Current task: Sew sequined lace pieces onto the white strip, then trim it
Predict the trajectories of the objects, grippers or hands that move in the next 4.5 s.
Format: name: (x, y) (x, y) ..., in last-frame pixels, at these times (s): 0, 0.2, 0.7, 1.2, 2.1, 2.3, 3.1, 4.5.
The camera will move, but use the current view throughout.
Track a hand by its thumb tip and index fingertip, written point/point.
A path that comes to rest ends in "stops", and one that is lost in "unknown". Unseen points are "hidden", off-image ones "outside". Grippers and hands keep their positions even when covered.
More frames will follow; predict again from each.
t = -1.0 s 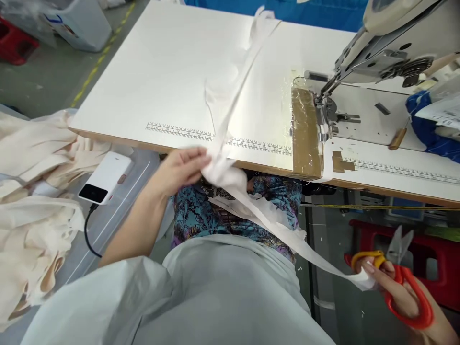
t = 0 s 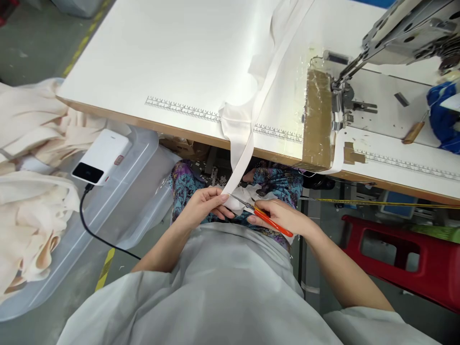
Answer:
red and yellow scissors: (259, 212) (257, 211) (256, 211) (258, 210) (259, 198) (259, 197) (346, 224) (263, 212)
long white strip with lace pieces: (252, 113) (251, 114) (253, 113) (260, 103) (260, 103) (260, 103) (215, 98) (215, 111)
white lace-trimmed fabric piece: hidden hidden hidden (238, 201) (249, 206) (248, 205) (266, 207) hidden
left hand: (234, 195)/(230, 201) (233, 195)/(229, 201) (235, 196)/(230, 203) (233, 195)/(230, 202) (235, 197)/(232, 198) (233, 196)/(230, 199) (184, 185)/(183, 183) (242, 191)/(236, 198)
right hand: (245, 220)/(267, 218) (244, 217)/(267, 217) (243, 215)/(265, 217) (242, 212)/(264, 213) (239, 198)/(246, 192) (241, 198)/(247, 193) (317, 219)/(319, 216) (250, 218)/(272, 219)

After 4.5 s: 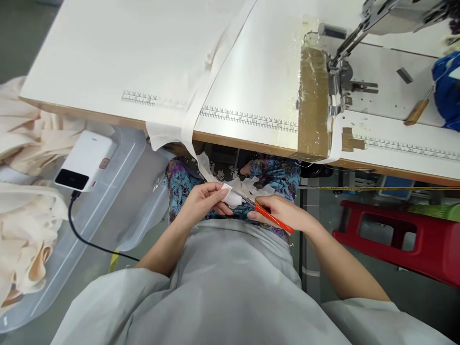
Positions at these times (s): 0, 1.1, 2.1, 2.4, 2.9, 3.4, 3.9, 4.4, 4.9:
red and yellow scissors: (259, 208) (255, 207) (255, 191) (262, 190) (275, 197) (417, 256) (274, 215) (248, 203) (246, 200)
long white strip with lace pieces: (195, 103) (199, 104) (202, 95) (209, 91) (198, 89) (208, 113) (233, 94) (235, 97) (235, 97)
left hand: (235, 189)/(230, 195) (236, 192)/(230, 201) (240, 195)/(237, 188) (247, 195)/(239, 199) (201, 123)/(193, 111) (206, 94)/(204, 110) (218, 189)/(220, 193) stops
right hand: (245, 216)/(268, 214) (242, 212)/(262, 214) (240, 200)/(245, 196) (247, 198)/(250, 195) (259, 195)/(263, 197) (376, 244)/(374, 248) (258, 223)/(278, 224) (234, 211)/(259, 206) (233, 206)/(258, 205)

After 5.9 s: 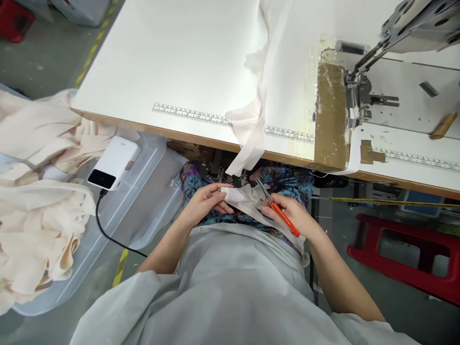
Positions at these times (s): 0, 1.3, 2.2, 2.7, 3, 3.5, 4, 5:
red and yellow scissors: (274, 205) (291, 218) (270, 211) (268, 209) (266, 209) (265, 197) stops
long white strip with lace pieces: (259, 103) (246, 109) (241, 115) (243, 116) (242, 118) (241, 117) (240, 118) (244, 107)
left hand: (231, 192)/(234, 188) (252, 199)/(246, 204) (248, 192)/(243, 200) (248, 194)/(242, 202) (248, 194)/(241, 203) (253, 198)/(247, 192) (247, 197)/(249, 192) (248, 200)/(253, 195)
right hand: (258, 209)/(274, 214) (274, 220)/(292, 225) (256, 216)/(280, 217) (254, 214)/(275, 216) (253, 213)/(276, 215) (249, 207)/(253, 201) (246, 207)/(248, 204) (246, 204)/(250, 204)

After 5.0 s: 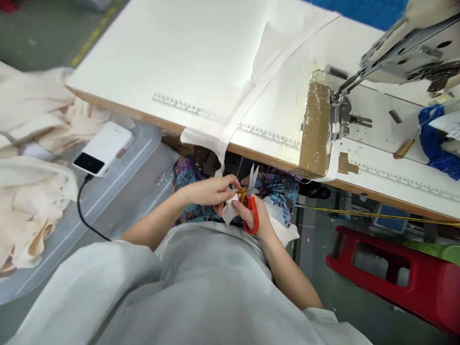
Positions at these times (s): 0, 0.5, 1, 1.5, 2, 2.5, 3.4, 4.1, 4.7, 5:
red and yellow scissors: (250, 197) (347, 219) (301, 222) (266, 225) (251, 215) (250, 214) (259, 219) (277, 222) (262, 211) (258, 211)
long white strip with lace pieces: (241, 110) (232, 115) (241, 135) (258, 118) (255, 121) (255, 123) (261, 115) (212, 96) (192, 99) (189, 101)
left hand: (236, 197)/(242, 193) (252, 106)/(252, 97) (223, 167)/(219, 171) (232, 203)/(227, 207) (228, 200)/(221, 205) (227, 199)/(221, 205) (223, 195)/(225, 194) (187, 181)/(186, 181) (237, 198)/(232, 202) (238, 190)/(231, 198)
right hand: (234, 201)/(238, 203) (315, 211)/(313, 210) unknown

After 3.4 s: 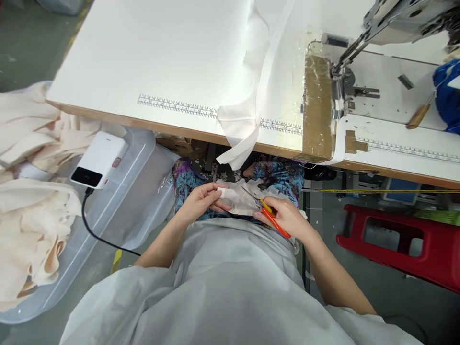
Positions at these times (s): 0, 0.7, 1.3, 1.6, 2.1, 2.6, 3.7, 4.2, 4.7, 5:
red and yellow scissors: (265, 211) (284, 212) (268, 203) (264, 203) (260, 202) (258, 201) (289, 200) (278, 205) (268, 208) (263, 210)
long white strip with lace pieces: (255, 101) (200, 88) (178, 93) (175, 96) (172, 99) (173, 98) (173, 88) (205, 115) (236, 98) (244, 103)
left hand: (226, 191)/(228, 190) (187, 181)/(187, 181) (241, 193)/(235, 197) (241, 186)/(234, 194) (237, 185)/(231, 193) (239, 187)/(231, 195) (171, 99)/(162, 96) (177, 140)/(184, 137) (217, 187)/(215, 190) (220, 195)/(217, 199)
right hand: (252, 213)/(274, 213) (268, 213)/(280, 218) (257, 210)/(275, 213) (252, 211)/(272, 210) (247, 209)/(270, 208) (245, 207)/(267, 207) (270, 198)/(266, 197) unknown

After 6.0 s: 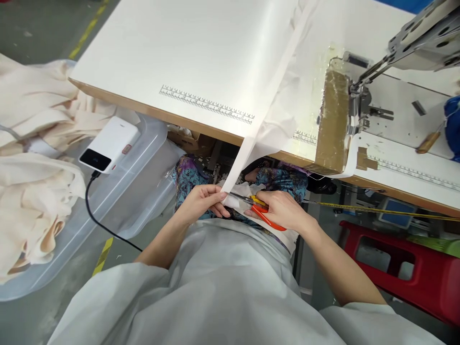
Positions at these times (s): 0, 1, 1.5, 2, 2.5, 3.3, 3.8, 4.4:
red and yellow scissors: (256, 205) (259, 204) (256, 192) (270, 195) (285, 213) (277, 221) (272, 211) (270, 212)
white lace-trimmed fabric piece: hidden (240, 200) (243, 201) (247, 199) (257, 208) (252, 214) (243, 213) (242, 213)
left hand: (232, 193)/(227, 200) (232, 193)/(227, 201) (243, 195)/(237, 195) (246, 195)/(240, 195) (264, 203)/(254, 202) (261, 212)/(257, 210) (249, 217)/(256, 211) (239, 217)/(240, 209)
right hand: (245, 209)/(264, 212) (245, 206)/(264, 209) (237, 201)/(242, 193) (251, 197)/(258, 194) (261, 211)/(268, 206) (255, 220)/(260, 214) (255, 210)/(256, 218) (252, 212)/(254, 218)

